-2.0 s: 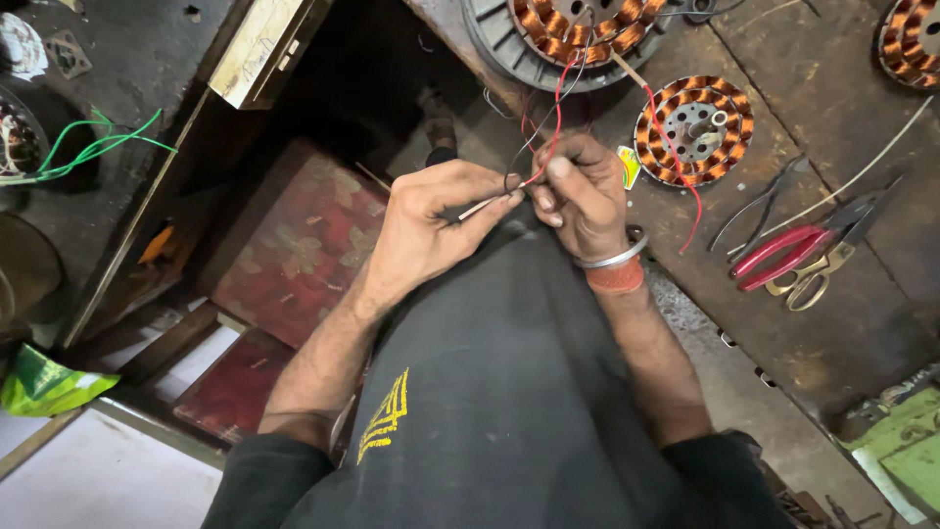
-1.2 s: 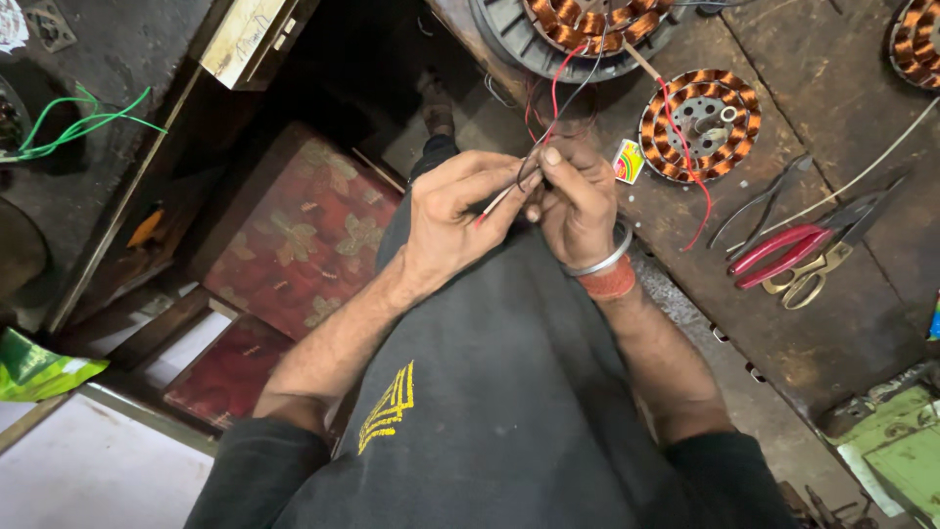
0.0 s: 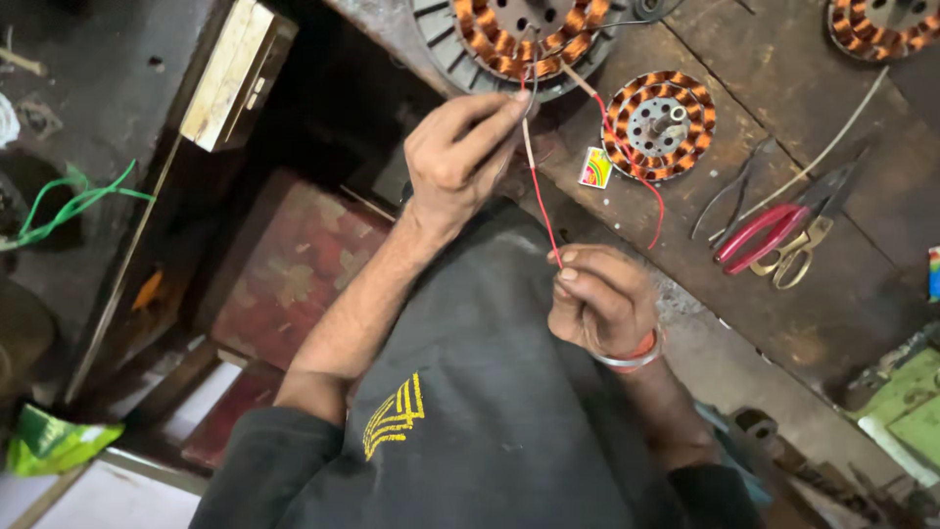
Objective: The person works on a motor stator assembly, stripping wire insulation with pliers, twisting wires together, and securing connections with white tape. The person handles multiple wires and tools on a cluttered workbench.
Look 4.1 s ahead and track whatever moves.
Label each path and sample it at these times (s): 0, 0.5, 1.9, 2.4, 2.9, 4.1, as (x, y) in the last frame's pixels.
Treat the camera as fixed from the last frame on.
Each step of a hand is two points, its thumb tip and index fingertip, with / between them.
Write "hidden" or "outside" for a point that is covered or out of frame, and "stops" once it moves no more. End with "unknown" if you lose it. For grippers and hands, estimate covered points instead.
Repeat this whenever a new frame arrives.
short white insulating sleeve: (527, 143) (518, 109) (517, 113) (519, 105) (518, 101) (521, 97)
red lead wire: (543, 210) (539, 197) (530, 193) (542, 187) (547, 180) (550, 178)
left hand: (523, 124)/(522, 96) (517, 97)/(517, 63) (513, 103)/(524, 71) (511, 103)/(520, 69) (509, 97)/(530, 58) (515, 94)/(531, 64)
right hand: (558, 271)/(571, 271) (564, 275)/(578, 277) (531, 285)/(555, 271) (541, 274)/(570, 267) (540, 270)/(574, 267) (546, 268)/(572, 265)

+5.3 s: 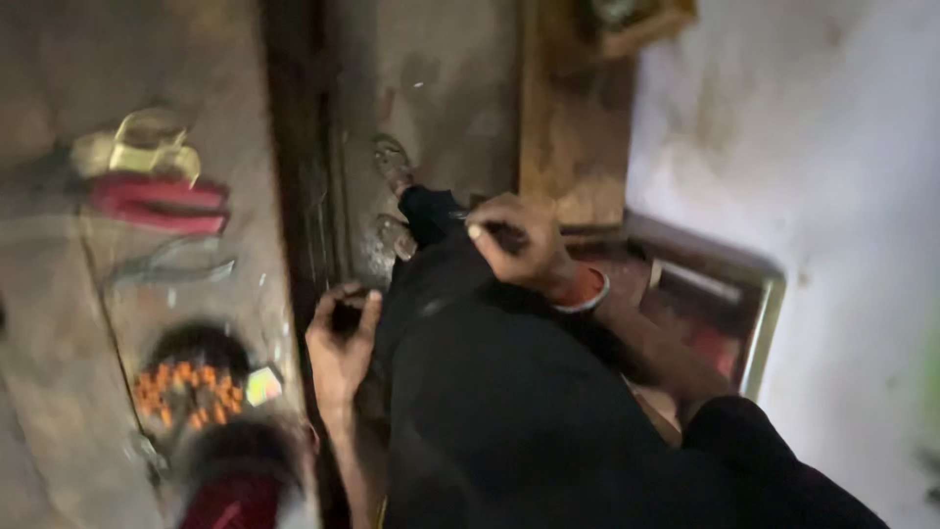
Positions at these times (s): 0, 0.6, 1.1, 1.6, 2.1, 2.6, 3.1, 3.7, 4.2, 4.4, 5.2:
left hand: (375, 297)/(360, 287) (495, 117)/(474, 98) (539, 47)/(513, 44) (537, 42)/(511, 38) (537, 42)/(513, 42) (535, 50)/(509, 50) (527, 64)/(502, 63) (534, 57)/(510, 57) (543, 27)/(517, 30) outside outside
right hand: (478, 225)/(477, 216) (654, 9)/(646, 16) (602, 10)/(600, 16) (604, 25)/(606, 30) outside outside outside outside outside outside outside

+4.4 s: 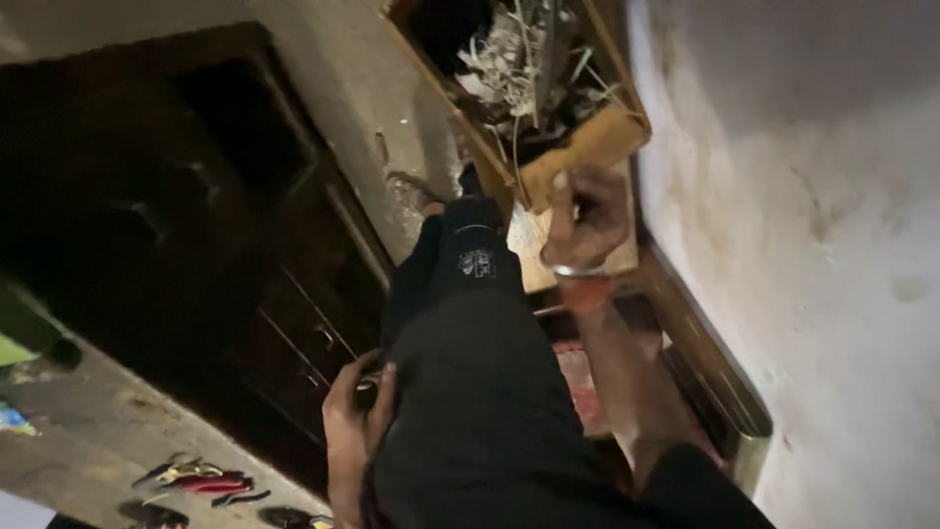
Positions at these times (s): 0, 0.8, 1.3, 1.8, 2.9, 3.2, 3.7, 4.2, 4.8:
white string with copper wire needle: (546, 81) (307, 245) (134, 361) (158, 491) outside outside outside outside outside
left hand: (388, 357)/(377, 343) (309, 308)/(331, 313) (132, 412)/(148, 406) (159, 524)/(167, 506) outside outside outside outside outside
right hand: (559, 163)/(576, 160) (399, 357)/(398, 349) (451, 221)/(456, 213) (283, 514)/(255, 505) outside outside outside outside outside

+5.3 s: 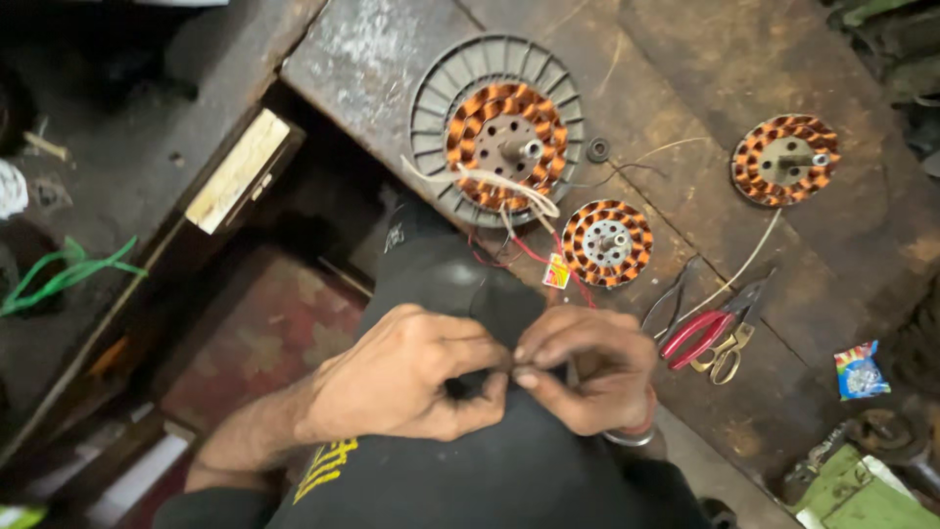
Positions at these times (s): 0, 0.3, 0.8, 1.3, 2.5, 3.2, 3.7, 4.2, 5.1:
white string with copper wire needle: (507, 187) (518, 176) (503, 181) (566, 155) (656, 211) (733, 250) (792, 246) (806, 283) (751, 346)
left hand: (498, 394)/(505, 372) (499, 370)/(512, 349) (499, 357)/(516, 341) (516, 355)/(513, 338) (535, 360)/(532, 313) (511, 365)/(514, 350) (538, 332)/(533, 322) (548, 325)/(558, 304) (550, 300)/(566, 284)
right hand: (523, 371)/(543, 355) (561, 334)/(604, 316) (563, 316)/(598, 307) (585, 289)/(603, 264) (695, 259)/(656, 240) (829, 220)/(768, 216) (805, 270)/(746, 238) (706, 288)/(727, 266) (636, 278)/(645, 254)

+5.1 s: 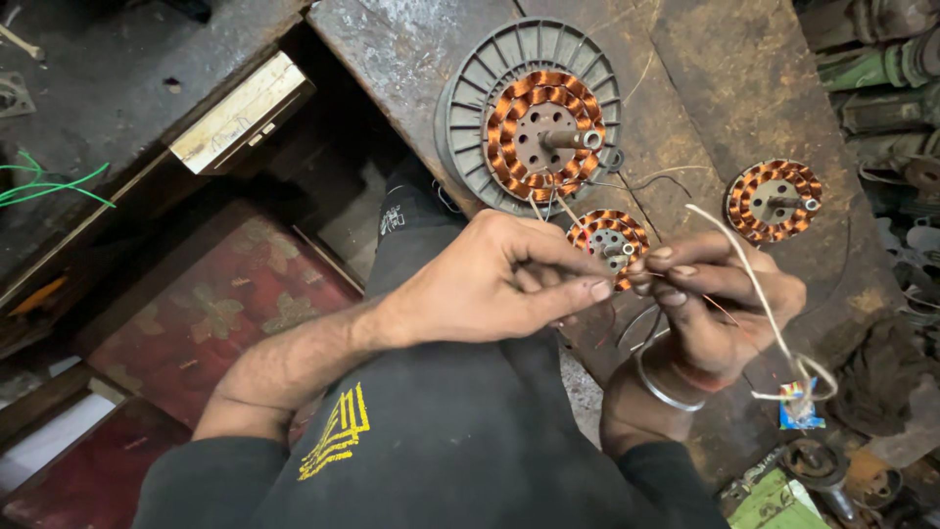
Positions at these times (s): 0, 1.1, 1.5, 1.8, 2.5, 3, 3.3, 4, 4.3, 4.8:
white string with copper wire needle: (793, 363) (646, 246) (607, 221) (633, 196) (627, 182) (646, 157) (617, 143) (825, 240) (827, 305) outside
left hand: (596, 295)/(609, 281) (505, 192)/(547, 158) (514, 166)/(528, 132) (520, 160)/(527, 126) (520, 163)/(516, 134) (519, 160)/(515, 136) (516, 158)/(513, 132) (554, 180)/(557, 131) (634, 260)/(660, 216) (646, 239)/(653, 223)
right hand: (674, 285)/(688, 264) (614, 171)/(624, 152) (589, 163)/(596, 141) (600, 141)/(602, 121) (632, 181)/(640, 151) (611, 128)/(629, 114) (616, 141)/(619, 125) (825, 188)/(819, 208) (823, 242)/(881, 264) (905, 291)/outside

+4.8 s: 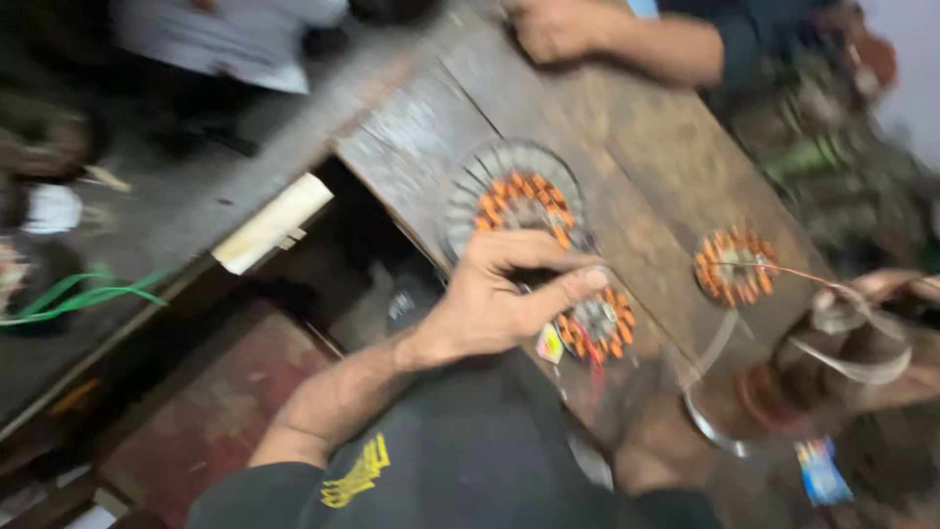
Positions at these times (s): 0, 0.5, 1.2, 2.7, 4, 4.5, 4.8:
white string with copper wire needle: (859, 338) (749, 378) (761, 369) (601, 287) (573, 254) (591, 240) (615, 259)
left hand: (600, 285)/(605, 273) (641, 347)/(642, 334) (614, 321)/(622, 308) (488, 283)/(483, 266) (511, 284)/(506, 267) (490, 280)/(485, 264) (494, 277)/(490, 262)
right hand: (814, 313)/(850, 294) (698, 322)/(710, 309) (723, 316)/(739, 290) (586, 233)/(586, 227) (566, 238)/(570, 207) (577, 225)/(579, 206) (602, 238)/(609, 215)

